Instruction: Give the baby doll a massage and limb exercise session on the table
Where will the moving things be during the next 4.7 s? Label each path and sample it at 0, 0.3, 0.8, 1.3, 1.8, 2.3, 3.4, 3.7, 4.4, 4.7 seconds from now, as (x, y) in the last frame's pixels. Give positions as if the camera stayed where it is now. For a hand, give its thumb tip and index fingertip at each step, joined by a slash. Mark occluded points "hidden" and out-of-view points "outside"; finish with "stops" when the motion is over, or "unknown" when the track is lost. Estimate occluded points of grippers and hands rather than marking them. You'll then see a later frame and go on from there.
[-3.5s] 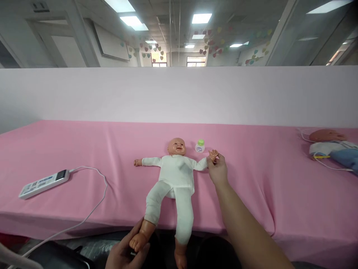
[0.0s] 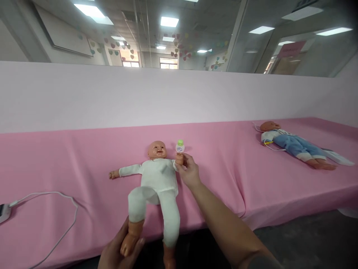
left hand: (141, 239)/(136, 217) (151, 210)/(143, 190) (136, 262)/(133, 228) outside/(131, 239) (120, 186)/(115, 176) (120, 178)/(119, 171) (147, 167)/(147, 162) (124, 162)/(128, 164) unknown
right hand: (177, 164)/(181, 153) (166, 179)/(157, 174) (188, 159)/(191, 153) (194, 165)/(199, 160) (186, 250)/(188, 254) (190, 256)/(174, 244) (170, 193)/(172, 178) (190, 220)/(191, 203) (189, 229)/(188, 206) (176, 203)/(174, 186)

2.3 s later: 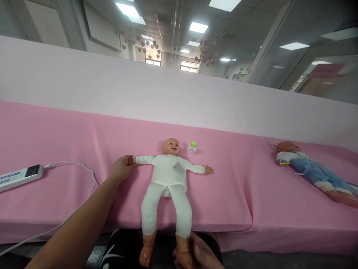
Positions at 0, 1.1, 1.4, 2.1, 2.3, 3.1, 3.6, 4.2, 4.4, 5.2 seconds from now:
left hand: (134, 164)/(133, 158) (160, 159)/(160, 154) (140, 150)/(143, 153) unknown
right hand: (195, 247)/(177, 235) (181, 186)/(184, 174) (196, 216)/(199, 201) (195, 224)/(197, 202) (185, 197)/(185, 181) (192, 249)/(189, 222) (191, 220)/(192, 199) (186, 188)/(189, 176) (195, 213)/(197, 195) (189, 208)/(191, 190)

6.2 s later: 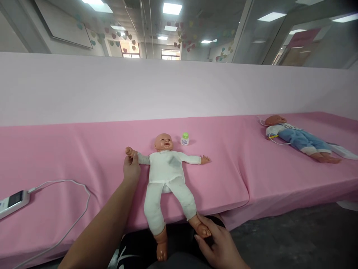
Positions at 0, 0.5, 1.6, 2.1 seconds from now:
left hand: (136, 154)/(136, 157) (151, 159)/(150, 154) (133, 155)/(134, 155) (155, 163)/(156, 156)
right hand: (199, 236)/(197, 214) (195, 220)/(195, 200) (198, 237)/(192, 216) (190, 200)/(189, 184)

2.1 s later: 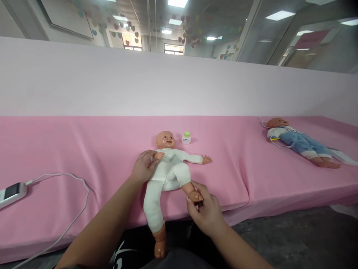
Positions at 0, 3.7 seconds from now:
left hand: (156, 160)/(157, 153) (150, 191)/(152, 168)
right hand: (191, 199)/(191, 183) (218, 177)/(221, 149)

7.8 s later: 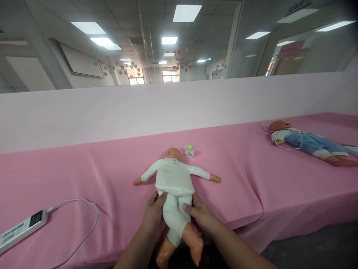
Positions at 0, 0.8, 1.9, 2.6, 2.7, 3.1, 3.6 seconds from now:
left hand: (168, 191)/(169, 190) (179, 215)/(181, 195) (176, 188)/(176, 179) (176, 194)/(178, 178) (175, 195)/(179, 175) (177, 196)/(180, 173) (177, 197)/(178, 170)
right hand: (184, 199)/(180, 187) (185, 219)/(179, 194) (183, 189)/(180, 179) (183, 195)/(178, 177) (183, 195)/(178, 174) (182, 197)/(177, 172) (183, 197)/(176, 169)

